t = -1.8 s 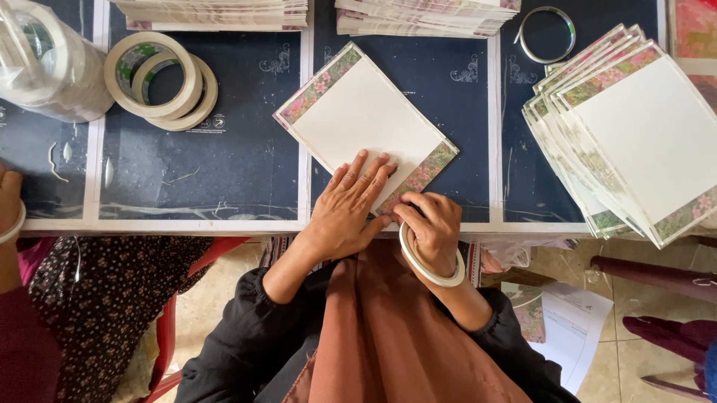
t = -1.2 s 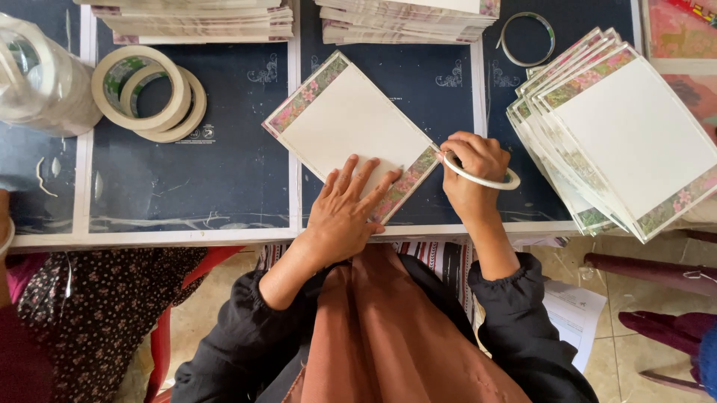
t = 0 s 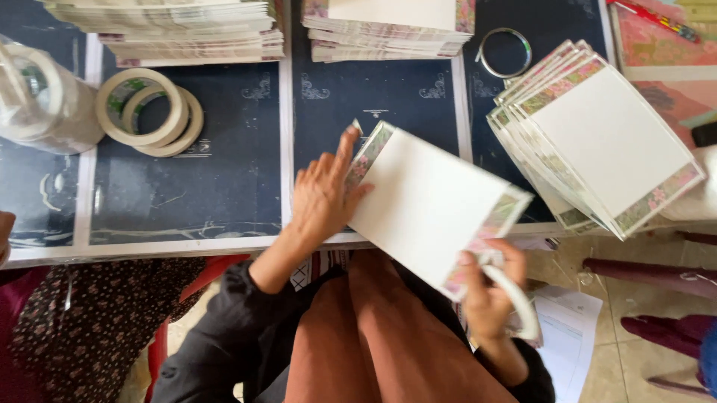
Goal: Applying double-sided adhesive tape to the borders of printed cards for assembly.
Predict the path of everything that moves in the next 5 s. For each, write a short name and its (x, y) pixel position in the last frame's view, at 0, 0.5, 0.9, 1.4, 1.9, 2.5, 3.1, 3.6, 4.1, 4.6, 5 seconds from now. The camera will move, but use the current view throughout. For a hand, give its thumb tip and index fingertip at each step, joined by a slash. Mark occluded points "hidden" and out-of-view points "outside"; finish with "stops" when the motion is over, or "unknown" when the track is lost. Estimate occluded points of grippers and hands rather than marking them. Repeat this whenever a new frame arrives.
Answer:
thin white double-sided tape roll: (511, 300) (706, 265) (544, 258) (404, 258) (493, 230) (491, 229) (425, 268) (450, 239) (478, 208) (468, 239) (411, 272)
white card with floral borders: (431, 210) (626, 150) (612, 142) stops
white card with floral borders: (388, 12) (388, 12) (400, 129) (398, 163) (401, 163) (396, 153) (361, 154) (360, 152) (350, 145) (357, 143) (381, 157)
left hand: (371, 184)/(349, 131) outside (384, 180)/(416, 157) (362, 219)/(364, 162) (362, 248)/(366, 166) (340, 207)/(348, 148) (372, 239)/(378, 179) (380, 239)/(378, 177) (342, 183)/(319, 120) (364, 225)/(382, 188) (357, 232)/(355, 169)
right hand: (467, 256)/(490, 243) (680, 200)/outside (504, 213)/(526, 196) (366, 238)/(359, 234) (446, 206)/(451, 201) (456, 199)/(465, 187) (388, 238)/(390, 232) (415, 213)/(416, 207) (446, 183)/(445, 175) (428, 205)/(429, 195) (369, 244)/(376, 233)

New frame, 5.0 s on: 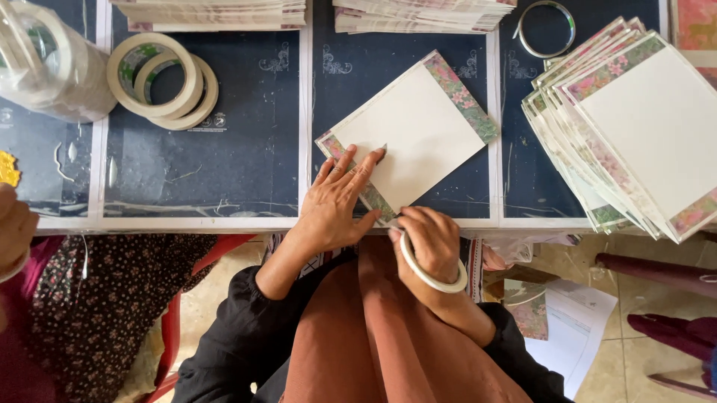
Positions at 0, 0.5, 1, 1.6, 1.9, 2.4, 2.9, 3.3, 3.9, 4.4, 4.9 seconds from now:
thin white double-sided tape roll: (432, 262) (434, 251) (534, 169) (427, 260) (442, 240) (483, 202) (506, 201) (495, 244) (483, 277) (598, 284) outside
white card with floral borders: (407, 139) (407, 136) (399, 134) (379, 131) (380, 131) (378, 129) (380, 132) (377, 129) (395, 158) (713, 162) (666, 132)
left hand: (377, 217)/(379, 151) (393, 221)/(382, 149) (370, 220)/(376, 146) (380, 189)/(396, 148) (389, 217)/(400, 165) (394, 216)/(396, 162) (407, 208)/(442, 174) (432, 190)/(460, 167) (363, 154)/(356, 88) (397, 14)/outside (409, 19)/outside
right hand: (390, 231)/(398, 220) (398, 207)/(398, 205) (489, 141)/(492, 140) (375, 235)/(395, 216) (404, 209)/(404, 205) (448, 176)/(448, 173) (461, 175)/(468, 173) (463, 196)/(460, 194) (435, 249)/(463, 220) outside outside

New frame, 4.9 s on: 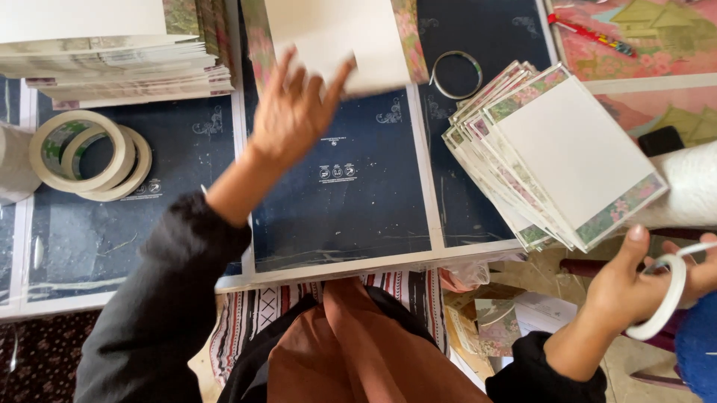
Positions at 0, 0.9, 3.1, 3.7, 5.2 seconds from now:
thin white double-sided tape roll: (658, 297) (354, 283) (649, 374) (508, 303) hidden
white card with floral borders: (334, 39) (341, 189) (339, 183) (354, 350) hidden
left hand: (323, 82)/(350, 60) (320, 273)/(307, 193) (359, 237)/(367, 185) (276, 286)/(230, 213) (317, 230)/(285, 179)
right hand: (647, 228)/(709, 242) (319, 268)/(317, 264) (672, 385)/(652, 369) (447, 301)/(544, 232) unknown

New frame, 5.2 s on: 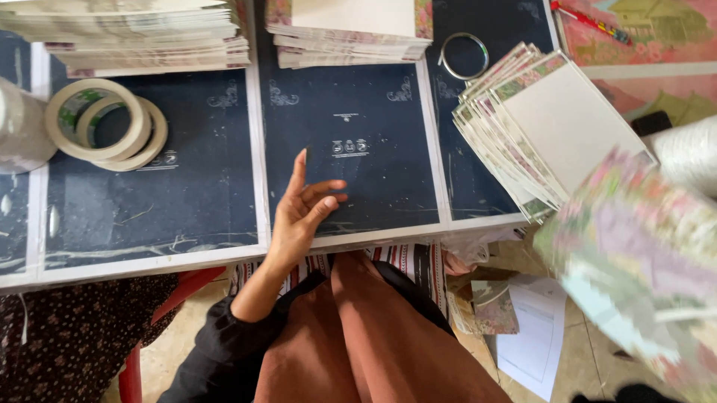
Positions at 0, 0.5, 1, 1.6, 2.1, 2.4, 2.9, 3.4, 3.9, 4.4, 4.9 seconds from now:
thin white double-sided tape roll: hidden (651, 384) (610, 352) (506, 270) (424, 270) (402, 266) (386, 267) (477, 259) (457, 233) (465, 231) (466, 246)
white card with floral borders: hidden (580, 352) (542, 357) stops
white card with floral borders: (350, 16) (350, 16) (359, 113) (354, 193) (354, 193) (358, 192) (358, 189) (361, 180) (364, 179) (361, 171) (358, 168)
left hand: (334, 201)/(302, 152) (351, 75)/(340, 14) (329, 147)/(375, 130) (374, 243)/(374, 190) (358, 255)/(355, 189) (313, 234)/(306, 177) (329, 267)/(307, 180) (328, 258)/(320, 178) (334, 258)/(325, 182) (335, 253)/(329, 182) (316, 235)/(333, 187)

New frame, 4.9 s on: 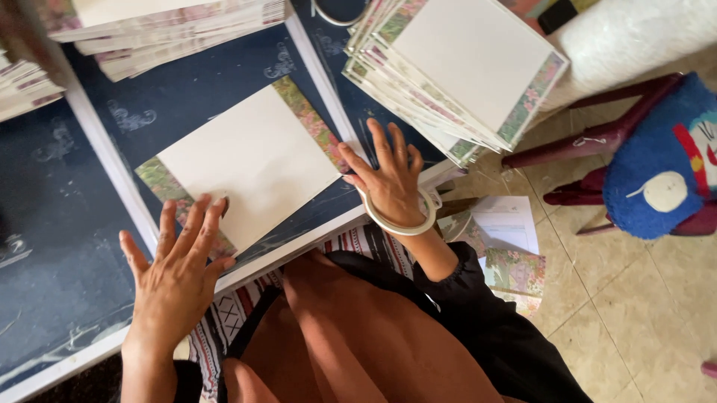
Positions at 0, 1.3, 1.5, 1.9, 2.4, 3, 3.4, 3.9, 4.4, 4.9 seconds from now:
thin white double-sided tape roll: (399, 207) (335, 250) (333, 250) (381, 155) (360, 232) (302, 271) (310, 261) (357, 131) (323, 266) (318, 248)
white card with floral borders: (243, 170) (217, 154) (218, 155) (218, 155) (226, 154) (219, 173) (222, 172) (219, 172) (198, 172) (194, 173)
left hand: (226, 261)/(221, 203) (276, 237)/(230, 179) (282, 233)/(232, 180) (283, 230)/(236, 178) (191, 247)/(174, 201) (248, 269)/(210, 210) (257, 262)/(210, 205) (255, 262)/(222, 208) (211, 228)/(202, 181) (272, 245)/(241, 195)
right hand: (347, 178)/(340, 144) (281, 224)/(280, 220) (278, 220)/(277, 216) (326, 147)/(325, 143) (304, 217)/(307, 211) (250, 256)/(249, 258) (257, 252)/(251, 246) (308, 125)/(307, 125) (266, 251)/(279, 236) (274, 230)/(267, 232)

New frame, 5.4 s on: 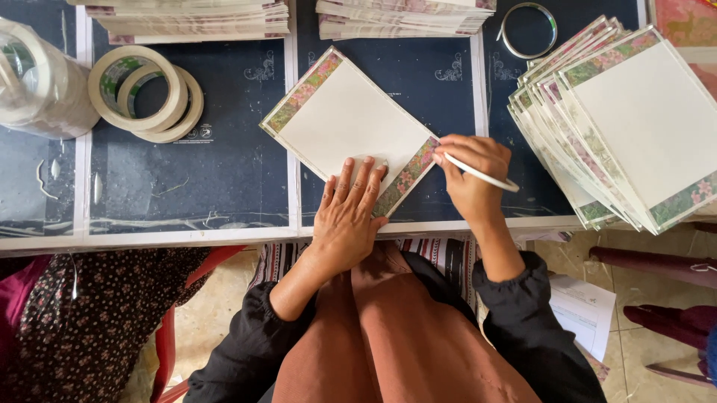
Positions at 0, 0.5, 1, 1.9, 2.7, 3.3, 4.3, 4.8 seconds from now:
thin white double-sided tape roll: (479, 172) (491, 196) (464, 276) outside (568, 241) (597, 307) (714, 382) (638, 398)
white card with floral borders: (351, 137) (353, 134) (355, 145) (701, 154) (672, 138) stops
white card with floral borders: outside outside outside outside (442, 178) (442, 235) (616, 326) (591, 336)
left hand: (386, 222)/(381, 168) (394, 213)/(425, 179) (387, 173)/(408, 141) outside (392, 262)/(418, 244) (296, 190)/(335, 145) (382, 107)/(364, 51) outside
right hand: (437, 154)/(436, 154) (445, 177)/(450, 173) (418, 240)/(422, 231) outside (519, 201)/(549, 181) (533, 267)/(547, 266) (663, 361)/(664, 329) (620, 370)/(642, 372)

